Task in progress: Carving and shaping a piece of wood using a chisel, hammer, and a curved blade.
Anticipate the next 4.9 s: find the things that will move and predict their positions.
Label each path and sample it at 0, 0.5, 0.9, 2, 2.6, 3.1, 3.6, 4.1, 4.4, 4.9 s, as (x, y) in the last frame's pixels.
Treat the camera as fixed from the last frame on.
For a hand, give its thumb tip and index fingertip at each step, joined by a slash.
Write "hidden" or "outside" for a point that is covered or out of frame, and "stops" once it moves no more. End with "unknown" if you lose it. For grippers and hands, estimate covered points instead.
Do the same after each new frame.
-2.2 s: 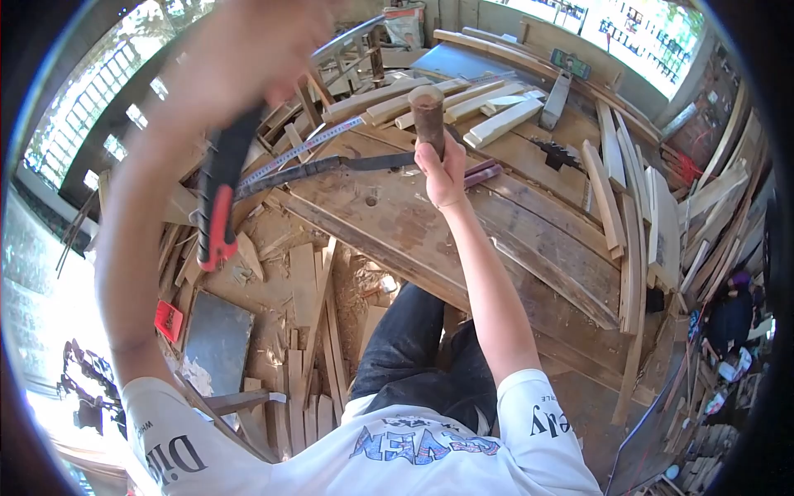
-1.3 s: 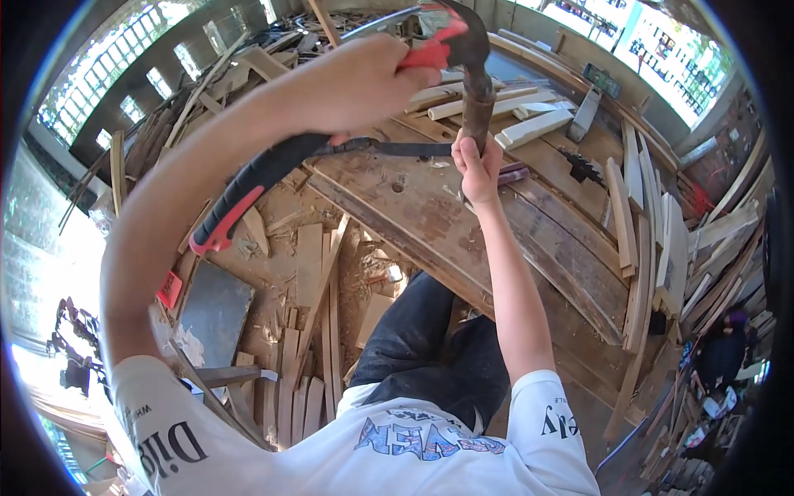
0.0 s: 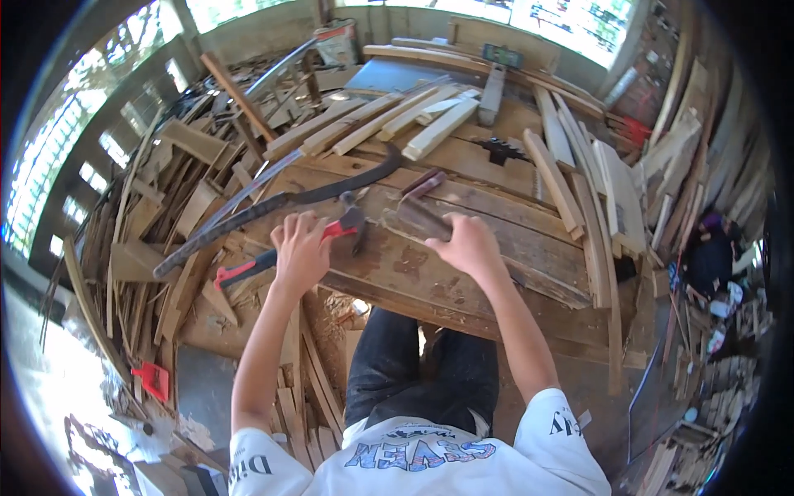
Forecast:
wooden-handled chisel: (449, 234) (465, 265) (479, 229) (488, 231) stops
long-handled curved billhook: (285, 198) (285, 198) (285, 198) (273, 180) (472, 413) (492, 411) (492, 404) (487, 414) (483, 425) (471, 398)
rough flat wooden stick: (515, 269) (438, 262) (379, 321) (479, 363) (483, 389) (491, 397) (486, 390) (486, 403) (484, 412) (522, 426)
left hand: (327, 242)/(326, 222) (399, 282)/(393, 253) (296, 297)/(319, 279) (271, 190)/(275, 181) (464, 427)/(462, 429) (484, 426)/(489, 426) (485, 416)/(484, 427) (480, 427)/(480, 441) (474, 437)/(471, 451) (454, 415)/(469, 418)
right hand: (431, 242)/(448, 227) (433, 273)/(449, 251) (448, 227)/(471, 215) (470, 367)/(469, 381) (476, 402)/(473, 368) (496, 410)/(490, 384) (493, 408)/(485, 386) (483, 438)/(485, 407) (470, 451)/(481, 426) (505, 429)/(507, 422)

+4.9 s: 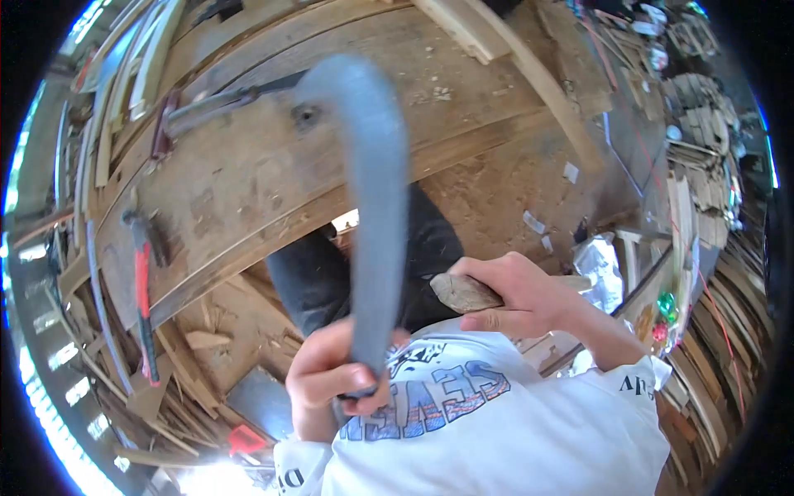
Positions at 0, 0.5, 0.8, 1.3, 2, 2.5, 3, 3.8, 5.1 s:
long-handled curved billhook: (370, 335) (416, 341) (425, 348) (438, 356) (417, 330) (372, 329) (383, 327) (320, 339) (284, 345)
rough flat wooden stick: (486, 294) (409, 299) (422, 305) (438, 322) (419, 283) (467, 306) (430, 280) (477, 294) (364, 262)
left hand: (362, 375)/(391, 353) (412, 358)/(442, 352) (424, 370)/(443, 370) (406, 373)/(412, 382) (426, 331)/(444, 347) (340, 325)/(363, 347) (391, 320)/(409, 339) (319, 335)/(349, 358) (302, 326)/(306, 253)
right hand: (457, 329)/(465, 297) (435, 351)/(417, 320) (448, 375)/(418, 305) (458, 380)/(458, 340) (416, 313)/(416, 281) (462, 318)/(465, 303) (423, 288)/(431, 269) (469, 310)/(471, 291) (350, 278)/(348, 252)

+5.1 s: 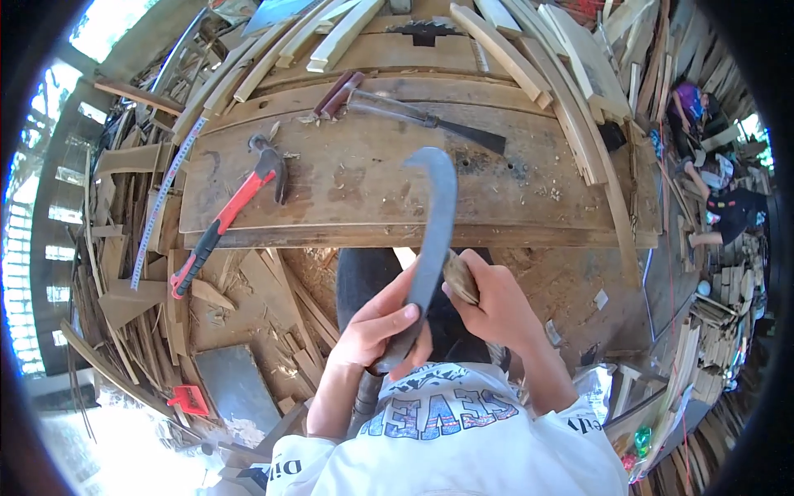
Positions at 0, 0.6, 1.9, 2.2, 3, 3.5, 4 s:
long-handled curved billhook: (416, 308) (453, 319) (476, 362) (477, 372) (459, 336) (446, 319) (415, 303)
rough flat wooden stick: (466, 285) (460, 273) (478, 327) (481, 337) (533, 364) (484, 311) (453, 284)
left hand: (416, 305)/(429, 257) (458, 325)/(459, 254) (472, 374)/(479, 300) (472, 383)/(485, 310) (464, 352)/(487, 306) (455, 327)/(464, 334) (424, 311)/(421, 249)
right hand: (450, 292)/(457, 272) (456, 295)/(443, 265) (480, 387)/(460, 313) (474, 403)/(462, 331) (516, 376)/(514, 365) (494, 305)/(478, 328) (466, 292)/(428, 278)

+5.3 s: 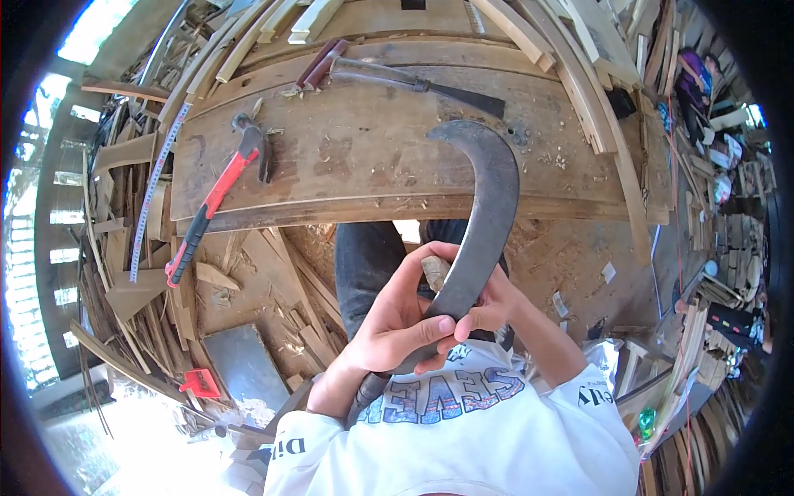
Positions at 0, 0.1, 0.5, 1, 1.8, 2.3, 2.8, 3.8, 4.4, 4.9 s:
long-handled curved billhook: (449, 308) (448, 308) (371, 290) (464, 300) (460, 310) (450, 300) (392, 268) (416, 272) (397, 275) (355, 272)
rough flat wooden stick: (438, 275) (437, 277) (494, 283) (459, 259) (452, 267) (437, 270) (448, 259) (400, 235) (426, 255) (422, 268)
left hand: (453, 319)/(447, 247) (453, 319)/(445, 249) (373, 302)/(392, 234) (469, 312)/(450, 218) (458, 318)/(439, 239) (454, 310)/(443, 222) (401, 269)/(410, 222) (419, 280)/(388, 205) (402, 284)/(380, 209) (362, 275)/(371, 233)
right hand: (460, 337)/(426, 247) (460, 339)/(425, 251) (488, 317)/(485, 285) (500, 319)/(436, 244) (482, 328)/(426, 241) (474, 306)/(415, 248) (447, 277)/(440, 271) (428, 271)/(391, 212) (413, 280)/(386, 245) (384, 281)/(390, 259)

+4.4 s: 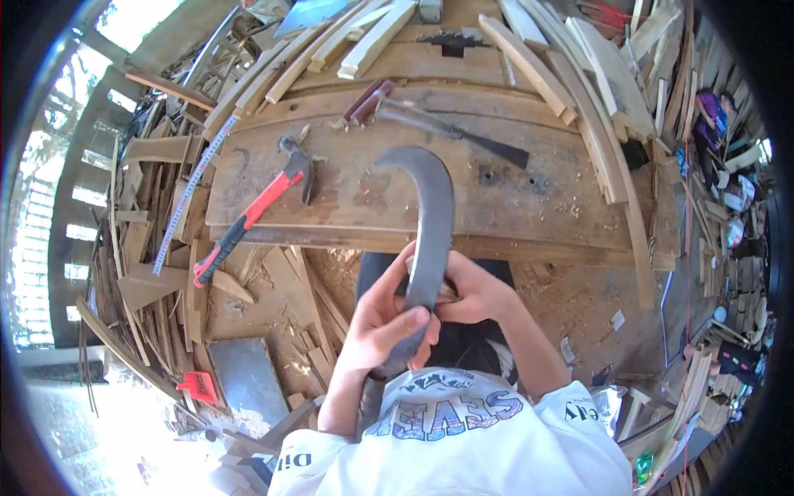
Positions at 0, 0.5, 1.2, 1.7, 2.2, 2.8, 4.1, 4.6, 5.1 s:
long-handled curved billhook: (418, 305) (381, 299) (436, 319) (429, 321) (429, 321) (449, 335) (457, 337) (361, 306) (360, 309)
rough flat wooden stick: (444, 290) (439, 303) (433, 278) (423, 280) (493, 293) (488, 302) (462, 298) (545, 282) (513, 282)
left hand: (423, 313)/(408, 246) (388, 302)/(397, 267) (438, 326)/(422, 248) (423, 323)/(414, 262) (439, 327)/(438, 268) (459, 345)/(447, 264) (474, 343)/(460, 267) (389, 327)/(374, 266) (372, 301)/(373, 257)
right hand: (431, 311)/(410, 278) (404, 311)/(411, 292) (447, 331)/(417, 255) (441, 323)/(433, 282) (462, 293)/(461, 259) (470, 350)/(442, 303) (462, 325)/(447, 305) (507, 305)/(505, 299) (511, 297)/(505, 286)

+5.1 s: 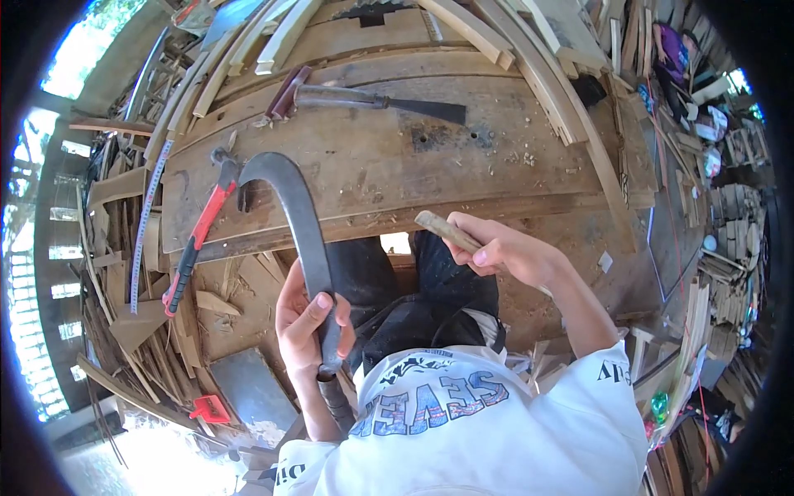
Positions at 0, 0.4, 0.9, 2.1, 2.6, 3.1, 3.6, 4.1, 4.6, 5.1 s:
long-handled curved billhook: (323, 300) (288, 289) (215, 205) (206, 138) (206, 138) (206, 138) (200, 153) (236, 220) (436, 302) (454, 296)
rough flat wooden stick: (471, 246) (453, 203) (479, 214) (491, 207) (495, 191) (473, 175) (489, 185) (461, 244) (433, 264) (442, 255)
left hand: (320, 295)/(317, 247) (285, 293)/(288, 261) (227, 161)/(235, 165) (444, 143)/(447, 130) (465, 152)/(474, 134) (443, 142)/(449, 144) (215, 137)/(193, 127) (266, 228)/(262, 231) (429, 309)/(441, 320) (449, 302)/(463, 331)
right hand: (472, 262)/(464, 251) (445, 211)/(432, 192) (432, 152)/(436, 156) (466, 156)/(453, 160) (496, 173)/(481, 190) (451, 191)/(451, 188) (473, 205)/(487, 191) (440, 254)/(441, 238) (440, 298)/(433, 282) (475, 327)/(421, 270)

